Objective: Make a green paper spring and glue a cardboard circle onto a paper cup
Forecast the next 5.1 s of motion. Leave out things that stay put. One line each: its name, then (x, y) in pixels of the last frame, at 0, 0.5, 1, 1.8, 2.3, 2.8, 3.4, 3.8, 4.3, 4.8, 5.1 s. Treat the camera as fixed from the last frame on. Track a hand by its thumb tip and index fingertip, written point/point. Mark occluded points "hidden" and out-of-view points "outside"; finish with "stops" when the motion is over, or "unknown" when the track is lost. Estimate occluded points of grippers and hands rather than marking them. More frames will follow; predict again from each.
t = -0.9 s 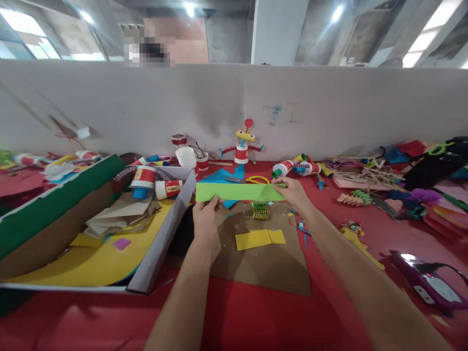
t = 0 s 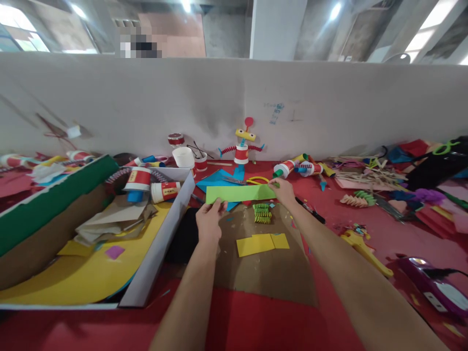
wide green paper strip: (241, 193) (239, 191) (243, 189) (240, 176) (243, 213) (253, 276) (263, 283) (250, 260) (256, 261) stops
yellow paper pieces: (263, 243) (263, 243) (263, 243) (263, 243) (263, 243) (264, 243) (279, 204) (279, 209) stops
left hand: (223, 198)/(219, 202) (222, 198)/(218, 202) (234, 206)/(229, 198) (255, 230)/(255, 229) (236, 205)/(233, 206) (234, 253)/(230, 250) (232, 258)/(229, 261) (236, 253)/(228, 240) (256, 279)/(260, 273) (253, 273)/(255, 275) (254, 271)/(255, 275)
right hand: (269, 185)/(268, 185) (270, 183)/(268, 183) (274, 182)/(272, 182) (275, 174)/(272, 174) (280, 219)/(279, 219) (278, 247)/(277, 236) (286, 210)/(283, 207) (256, 280)/(252, 257) (268, 274)/(261, 270) (291, 273)/(289, 273) (291, 273)/(291, 275)

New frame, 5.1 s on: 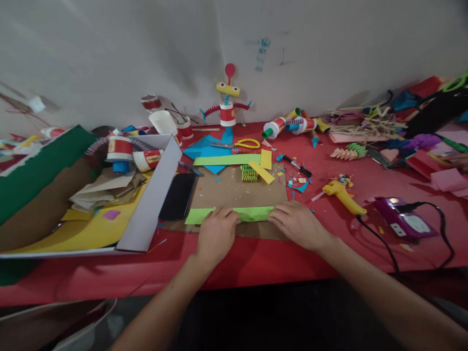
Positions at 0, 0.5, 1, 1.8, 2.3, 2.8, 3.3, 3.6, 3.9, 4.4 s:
left hand: (237, 220)/(238, 224) (231, 217)/(228, 220) (219, 217)/(215, 221) (198, 218)/(194, 222) (206, 228)/(213, 224) (237, 246)/(238, 217) (233, 242)/(230, 215) (218, 242)/(205, 217) (218, 240)/(204, 217) (211, 239)/(209, 222)
right hand: (270, 219)/(271, 221) (272, 214)/(279, 218) (272, 216)/(282, 217) (286, 213)/(288, 217) (285, 231)/(272, 221) (253, 241)/(251, 216) (259, 238)/(256, 217) (281, 236)/(281, 216) (296, 229)/(298, 214) (262, 226)/(264, 216)

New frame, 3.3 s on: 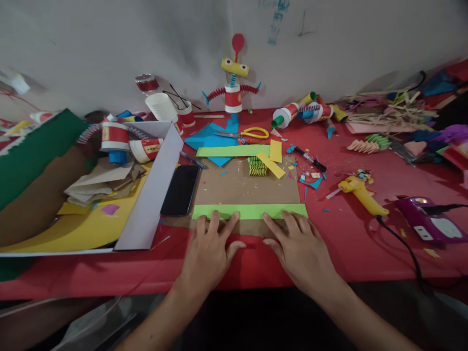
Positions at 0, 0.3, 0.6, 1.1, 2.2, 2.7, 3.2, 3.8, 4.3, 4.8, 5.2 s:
wide green paper strip: (250, 211) (250, 211) (251, 213) (247, 213) (245, 217) (255, 215) (259, 211) (256, 211) (257, 211) (252, 212) (241, 214)
left hand: (240, 242)/(237, 213) (224, 241)/(209, 214) (225, 239)/(208, 214) (217, 240)/(215, 221) (244, 211)/(259, 203) (254, 228)/(255, 223) (258, 217)/(256, 218) (256, 213)/(251, 216) (255, 213)/(252, 214) (253, 215)/(249, 215) (219, 219)/(217, 222)
right hand: (269, 238)/(266, 216) (293, 237)/(293, 215) (310, 230)/(312, 213) (271, 224)/(274, 214) (291, 219)/(278, 216) (288, 224)/(278, 217) (290, 213)/(287, 213) (288, 208)/(291, 209) (297, 219)/(281, 211) (267, 238)/(261, 214) (266, 238)/(261, 214)

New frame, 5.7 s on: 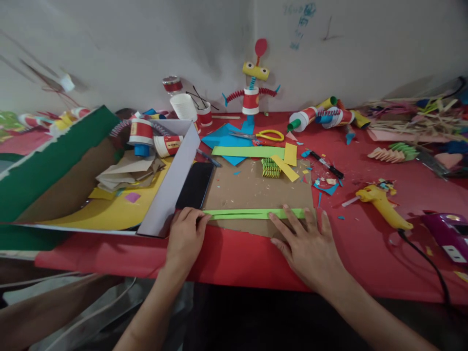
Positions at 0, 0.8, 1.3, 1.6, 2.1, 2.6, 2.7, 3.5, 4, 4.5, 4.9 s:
wide green paper strip: (247, 214) (253, 215) (254, 214) (254, 214) (253, 214) (255, 213) (254, 213) (237, 150) (249, 162) (270, 139) (236, 156)
left hand: (208, 215)/(206, 219) (240, 244)/(239, 212) (240, 244)/(243, 216) (240, 245)/(242, 217) unknown
right hand: (275, 239)/(272, 213) (278, 237)/(273, 213) (256, 242)/(254, 215) (253, 240)/(253, 216) (295, 235)/(287, 215) (317, 217)/(314, 204) (304, 211)/(300, 200) (283, 168)/(284, 171) (296, 172)/(294, 171) (322, 161)/(321, 159) (284, 173)/(284, 173)

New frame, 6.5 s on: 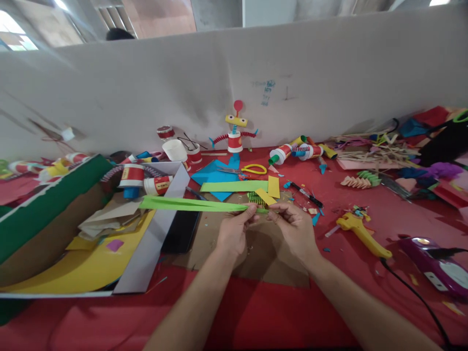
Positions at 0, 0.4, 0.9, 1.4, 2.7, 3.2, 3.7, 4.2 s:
wide green paper strip: (206, 206) (203, 210) (220, 200) (229, 197) (220, 200) (222, 201) (226, 200) (234, 197)
left hand: (256, 206)/(254, 205) (262, 210)/(257, 210) (237, 198)/(235, 200) (227, 198)/(226, 193) (246, 204)/(242, 203) (249, 202)/(249, 204) (258, 207)/(257, 205) (239, 199)/(223, 181)
right hand: (270, 212)/(269, 208) (266, 217)/(262, 218) (270, 216)/(268, 220) (275, 212)/(277, 216) (268, 217)/(268, 221) (271, 217)/(265, 211) (271, 218)/(266, 220) (273, 217)/(268, 220)

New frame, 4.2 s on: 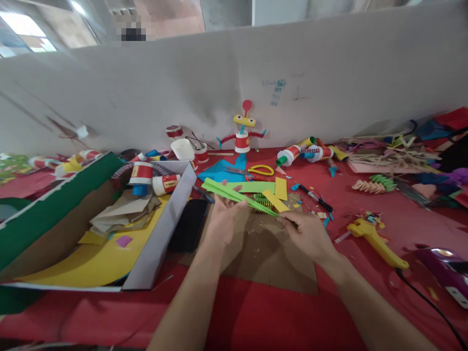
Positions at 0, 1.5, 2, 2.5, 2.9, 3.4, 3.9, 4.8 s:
wide green paper strip: (241, 198) (238, 205) (242, 201) (245, 206) (250, 207) (259, 214) (264, 222) (276, 240)
left hand: (247, 200)/(231, 181) (249, 209)/(247, 208) (248, 204)/(247, 201) (248, 201)/(244, 205) (252, 201)/(247, 206) (258, 206)/(255, 209) (255, 204)/(248, 211) (250, 207)/(249, 204)
right hand: (281, 219)/(276, 222) (277, 225)/(268, 219) (272, 225)/(264, 220) (270, 227)/(262, 228) (272, 225)/(268, 231) (270, 226)/(269, 234) (266, 226)/(261, 233) (263, 230)/(256, 231)

